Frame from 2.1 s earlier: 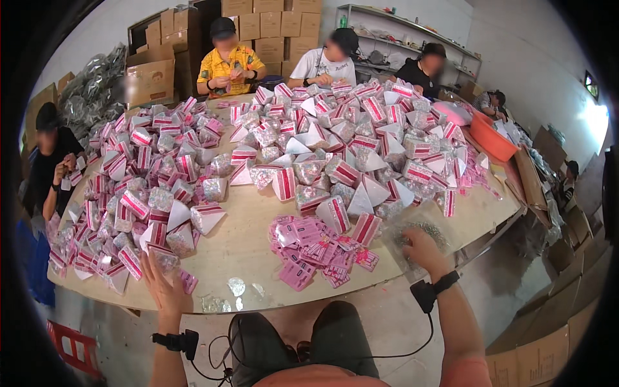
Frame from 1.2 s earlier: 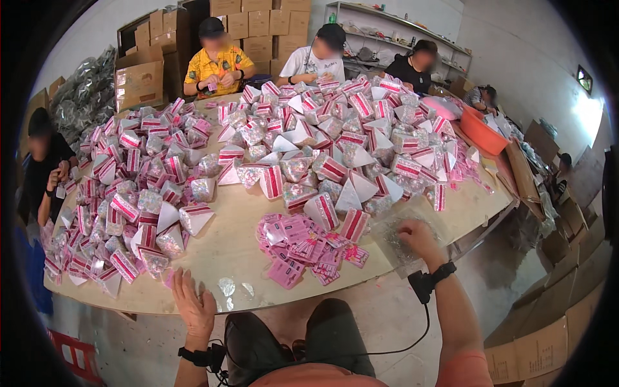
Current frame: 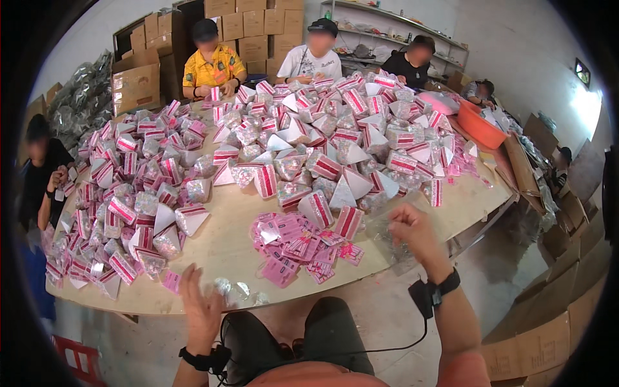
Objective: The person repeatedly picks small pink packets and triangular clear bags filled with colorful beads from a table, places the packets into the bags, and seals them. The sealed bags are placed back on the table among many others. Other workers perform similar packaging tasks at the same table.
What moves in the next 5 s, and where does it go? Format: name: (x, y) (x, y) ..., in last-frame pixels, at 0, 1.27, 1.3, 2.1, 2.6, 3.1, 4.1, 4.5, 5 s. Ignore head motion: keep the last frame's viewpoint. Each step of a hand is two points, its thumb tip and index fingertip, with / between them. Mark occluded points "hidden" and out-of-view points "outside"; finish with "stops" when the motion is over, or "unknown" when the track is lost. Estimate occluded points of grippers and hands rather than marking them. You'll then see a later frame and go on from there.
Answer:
small metal tag chain: (392, 224) (404, 226) (405, 226) (408, 229) (419, 221) (409, 225) (409, 225) (415, 218) (395, 238)
left hand: (214, 292)/(202, 273) (396, 241)/(399, 226) (398, 239)/(400, 226) (395, 234)/(401, 217) (400, 231)/(398, 231) (403, 228)/(403, 228) (404, 227)/(400, 233) (403, 227)/(400, 231) (400, 237)/(397, 236)
right hand: (390, 225)/(390, 218) (410, 227)/(412, 221) (411, 227)/(413, 221) (413, 235)/(414, 231) (419, 224)/(421, 221) (413, 226)/(415, 223) (416, 224)/(417, 221) (422, 220)/(423, 217) (417, 238)/(418, 234)

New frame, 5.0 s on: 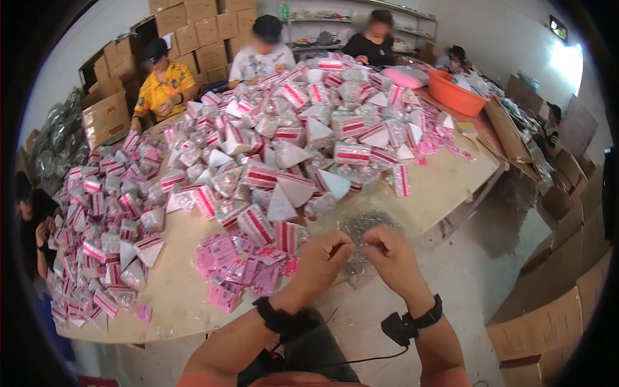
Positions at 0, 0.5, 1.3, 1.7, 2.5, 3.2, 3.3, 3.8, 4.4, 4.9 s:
pink printed tag card: (224, 297) (224, 297) (225, 294) (177, 312) (200, 324) (209, 333) (212, 341) (226, 359) (242, 342) (253, 330)
small metal tag chain: (343, 249) (307, 283) hidden hidden (216, 315) (203, 319) (207, 323) (201, 333) (205, 325) hidden
left hand: (349, 246)/(346, 245) (302, 286)/(301, 285) (229, 303)/(215, 285) (160, 310)/(188, 300) (184, 316)/(204, 309) (200, 321)/(193, 321) (203, 324)/(196, 323) (203, 337)/(197, 327) (199, 320)/(204, 327) (181, 242)/(177, 237)
right hand: (369, 247)/(370, 242) (312, 284)/(313, 281) (279, 303)/(280, 301) (246, 307)/(245, 304) (220, 312)/(220, 308) (208, 314)/(204, 311) (208, 319)/(205, 318) (209, 330)/(212, 334) (208, 331)/(205, 323) (241, 300)/(239, 299)

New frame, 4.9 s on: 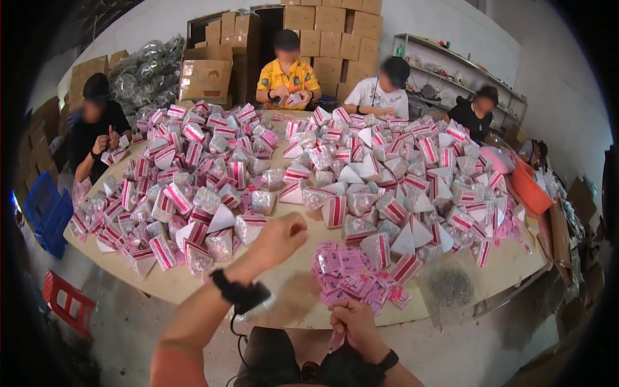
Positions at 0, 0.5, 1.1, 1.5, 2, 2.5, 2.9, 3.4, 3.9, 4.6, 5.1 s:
pink printed tag card: (338, 339) (334, 339) (331, 339) (328, 339) (327, 338) (324, 342) (330, 344) hidden hidden hidden hidden
bagged triangular cake-slice toy with colorful beads: (314, 198) (314, 198) (302, 197) (270, 264) (274, 285) (269, 296) (280, 296) (272, 298) stops
left hand: (304, 237)/(300, 231) (308, 209)/(315, 187) (308, 211)/(297, 191) (264, 267)/(267, 253) (258, 280)/(272, 276) (253, 285)/(272, 282) (264, 292)/(279, 283) (272, 309)/(269, 283) (273, 314)/(260, 281) (282, 320)/(258, 283) (285, 319)/(261, 285)
right hand: (334, 309)/(331, 307) (330, 321)/(326, 318) (330, 321)/(326, 318) (322, 318)/(318, 314) (320, 318)/(316, 313) (319, 319)/(315, 314) (323, 319)/(319, 315) (299, 326)/(298, 317) stops

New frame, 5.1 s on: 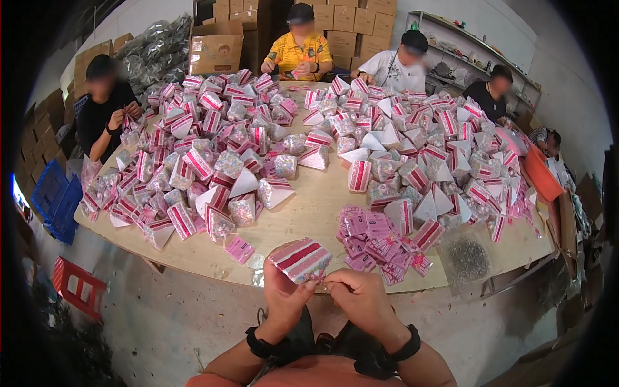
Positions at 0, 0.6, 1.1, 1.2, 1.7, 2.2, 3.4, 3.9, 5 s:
bagged triangular cake-slice toy with colorful beads: (302, 261) (305, 261) (311, 261) (311, 260) (311, 260) (316, 261) (314, 262) (313, 264) (318, 264)
left hand: (318, 281)/(292, 247) (319, 281)/(291, 247) (318, 278)/(301, 248) (318, 277)/(301, 247) (322, 280)/(301, 248) (323, 280)/(309, 249) (316, 284)/(300, 242) (318, 285)/(303, 244) (322, 286)/(311, 248)

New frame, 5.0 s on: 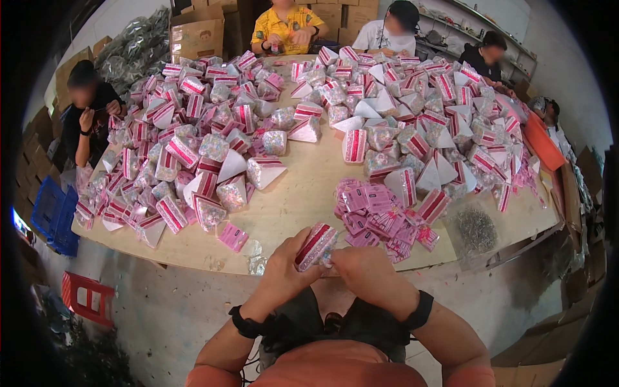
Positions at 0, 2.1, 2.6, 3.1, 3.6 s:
left hand: (323, 269)/(308, 229) (337, 293)/(333, 261) (336, 297)/(329, 293) (329, 288)/(326, 299) (321, 280)/(315, 282)
right hand: (337, 267)/(340, 266) (342, 275)/(342, 274) (340, 290)/(338, 289) (340, 300)/(343, 295) (343, 297)/(341, 290)

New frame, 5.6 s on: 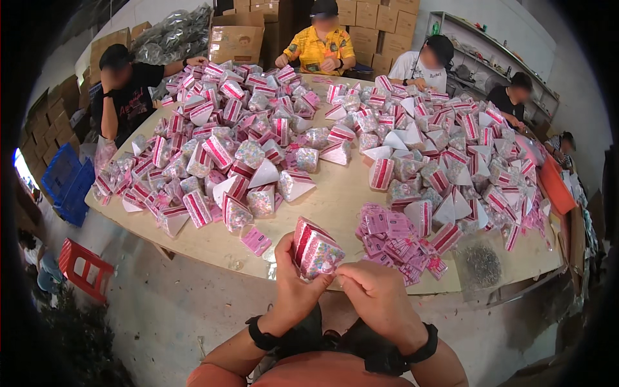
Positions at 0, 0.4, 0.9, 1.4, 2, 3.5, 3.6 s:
pink printed tag card: hidden hidden hidden hidden hidden (343, 286) (297, 216)
bagged triangular cake-slice toy with colorful beads: (316, 250) (316, 251) (313, 252) (310, 250) (302, 250) (309, 233) (275, 183)
small metal tag chain: (333, 275) (337, 273) (333, 272) (325, 273) (326, 271) (326, 263) hidden
left hand: (335, 273)/(299, 234) (333, 271)/(301, 234) (333, 274)/(298, 236) (317, 269)/(294, 235) (317, 270)/(286, 236) (311, 241)/(296, 224) (275, 187)/(265, 179)
right hand: (344, 279)/(342, 273) (346, 278)/(348, 276) (344, 275)/(343, 273) (336, 278)/(335, 276) (337, 274)/(334, 271) (356, 279)/(356, 275) (406, 274)/(404, 269)

